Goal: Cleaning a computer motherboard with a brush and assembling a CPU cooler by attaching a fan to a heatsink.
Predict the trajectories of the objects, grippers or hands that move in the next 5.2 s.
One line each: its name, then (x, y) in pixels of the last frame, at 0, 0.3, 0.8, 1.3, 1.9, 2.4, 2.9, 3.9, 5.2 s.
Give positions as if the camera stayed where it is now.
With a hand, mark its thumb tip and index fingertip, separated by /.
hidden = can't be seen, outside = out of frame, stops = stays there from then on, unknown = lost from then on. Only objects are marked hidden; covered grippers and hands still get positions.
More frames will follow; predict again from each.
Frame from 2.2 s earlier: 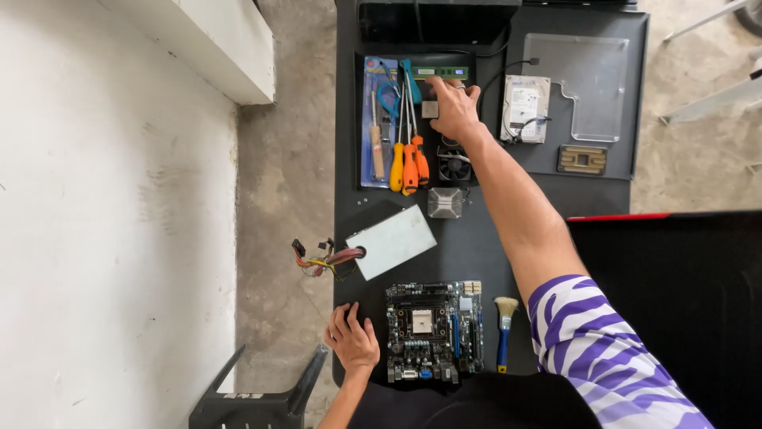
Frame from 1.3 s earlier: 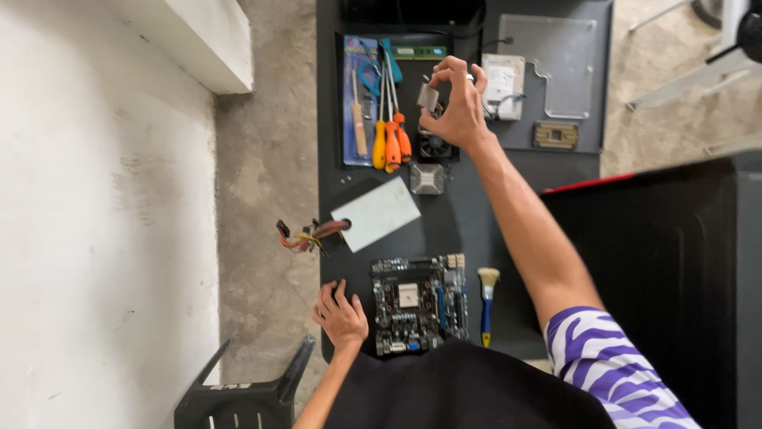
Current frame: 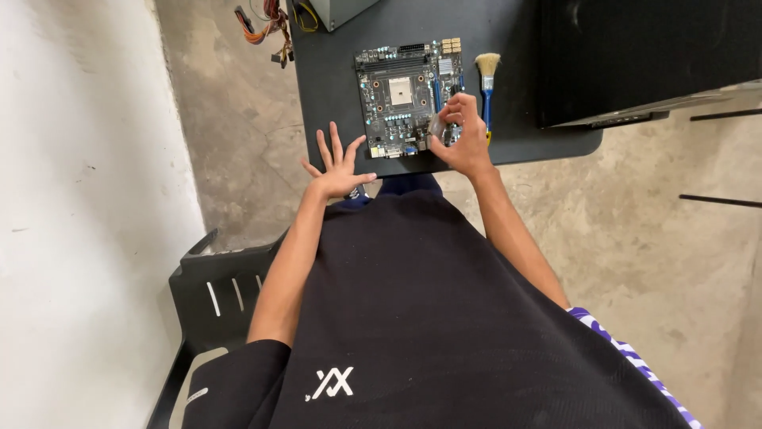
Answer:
square silver CPU chip: (437, 126) (419, 105) (403, 92) stops
left hand: (376, 176)/(365, 136) (375, 176)/(367, 137) (373, 176)/(367, 140) (369, 176)/(367, 141) (370, 177)/(368, 143) (387, 103)/(389, 81) (399, 109)/(401, 72) (403, 101)/(399, 77) (399, 97)/(396, 79)
right hand: (432, 138)/(450, 104) (420, 117)/(413, 85) (405, 103)/(397, 76) (403, 103)/(397, 70) (403, 111)/(391, 69) (414, 110)/(423, 97) (420, 86)/(418, 86) stops

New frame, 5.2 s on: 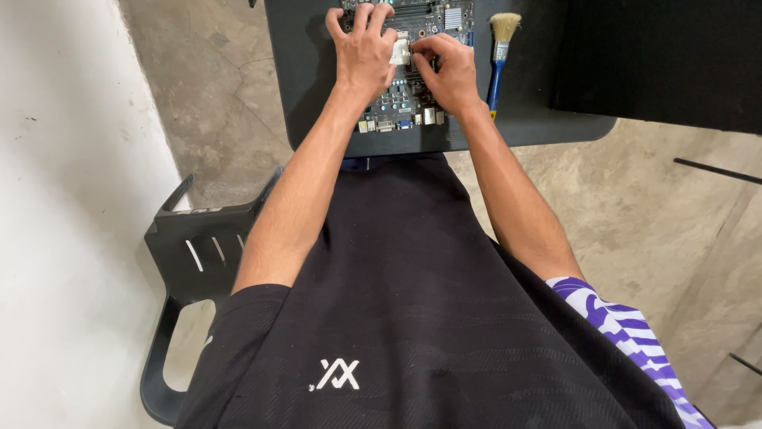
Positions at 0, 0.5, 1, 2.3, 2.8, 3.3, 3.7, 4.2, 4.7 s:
left hand: (390, 60)/(387, 39) (394, 63)/(389, 38) (394, 64)/(389, 37) (391, 62)/(391, 28) (390, 65)/(390, 28) (388, 65)/(389, 21) (387, 66)/(388, 24) (384, 66)/(388, 25) (390, 70)/(391, 32)
right hand: (414, 52)/(411, 49) (412, 64)/(416, 64) (409, 64)/(414, 70) (412, 65)/(414, 68) (408, 70)/(413, 64) (411, 64)/(414, 64) (411, 66)/(414, 67) (411, 64)/(413, 63) (419, 28)/(414, 32)

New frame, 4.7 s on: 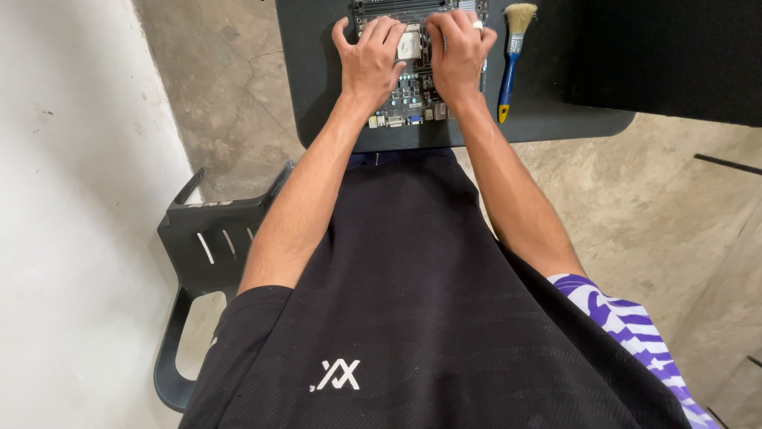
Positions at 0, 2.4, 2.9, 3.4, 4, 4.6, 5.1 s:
left hand: (402, 64)/(403, 25) (405, 48)/(401, 25) (403, 45)/(399, 29) (401, 48)/(403, 19) (401, 52)/(408, 3) (397, 54)/(403, 12) (391, 55)/(404, 11)

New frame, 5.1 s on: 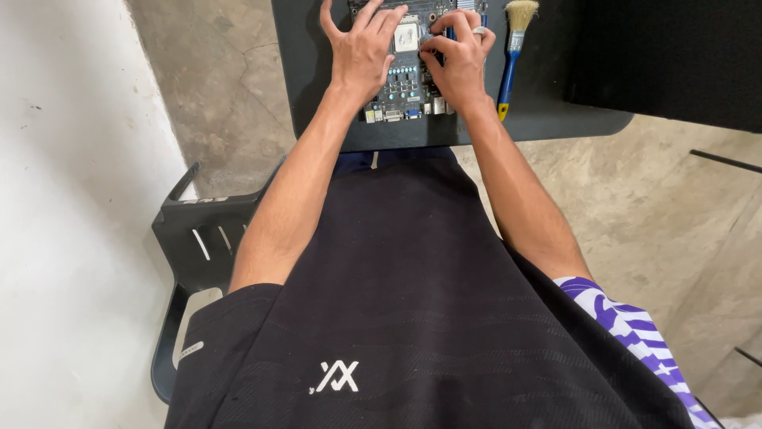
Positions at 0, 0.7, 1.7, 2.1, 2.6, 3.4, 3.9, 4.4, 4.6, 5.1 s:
left hand: (388, 51)/(402, 6) (389, 54)/(400, 10) (373, 67)/(372, 46) (388, 71)/(389, 16) (399, 76)/(372, 11) (381, 79)/(368, 27) (381, 110)/(360, 66) (400, 85)/(394, 45) (409, 56)/(414, 26) (415, 54)/(421, 29)
right hand: (417, 47)/(423, 48) (419, 51)/(427, 44) (467, 63)/(474, 44) (448, 70)/(444, 37) (430, 73)/(435, 50) (458, 58)/(460, 38) (476, 102)/(490, 87) (479, 110)/(488, 95) (488, 116)/(494, 96) (502, 122)/(504, 92)

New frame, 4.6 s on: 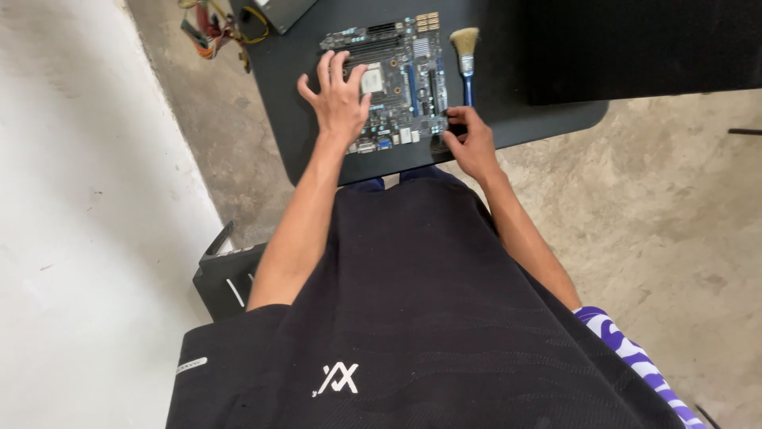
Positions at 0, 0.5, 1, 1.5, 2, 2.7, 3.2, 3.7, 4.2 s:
black computer motherboard: (385, 83) (385, 83) (385, 83) (385, 83) (385, 83) (385, 83) (385, 83) (442, 73) (454, 60)
paintbrush with blue and yellow handle: (467, 79) (467, 79) (467, 79) (467, 79) (467, 79) (467, 79) (458, 78) (514, 68) (528, 61)
left hand: (366, 95)/(363, 70) (372, 92)/(371, 71) (370, 95)/(350, 73) (350, 134)/(330, 126) (334, 116)/(324, 105) (338, 113)/(324, 103) (330, 98)/(321, 91) (393, 81)/(383, 70) (406, 76)/(395, 64)
right hand: (445, 131)/(447, 113) (457, 133)/(453, 107) (476, 103)/(473, 90) (445, 114)/(442, 92) (397, 96)/(391, 74) (374, 86)/(359, 59) (455, 86)/(468, 62) (508, 81)/(518, 74) (514, 124)/(521, 106)

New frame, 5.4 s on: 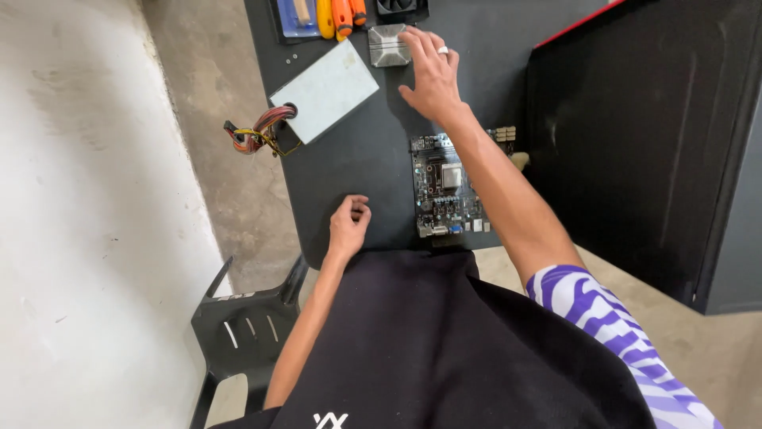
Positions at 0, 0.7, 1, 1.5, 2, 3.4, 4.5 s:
square finned aluminum heatsink: (388, 45) (397, 68) (399, 165) (391, 182) (379, 192) (422, 214) (405, 219)
metal heatsink retention clip: hidden hidden hidden hidden hidden (435, 214) (418, 216)
left hand: (366, 208)/(367, 202) (371, 208)/(372, 201) (388, 165)/(392, 161) (387, 180)/(388, 178) (376, 190)/(376, 181) (430, 227)/(418, 180) (404, 219)/(401, 190)
right hand: (403, 91)/(401, 40) (402, 96)/(400, 51) (404, 184)/(401, 142) (407, 77)/(404, 61) outside (459, 198)/(468, 193) (451, 227)/(450, 216)

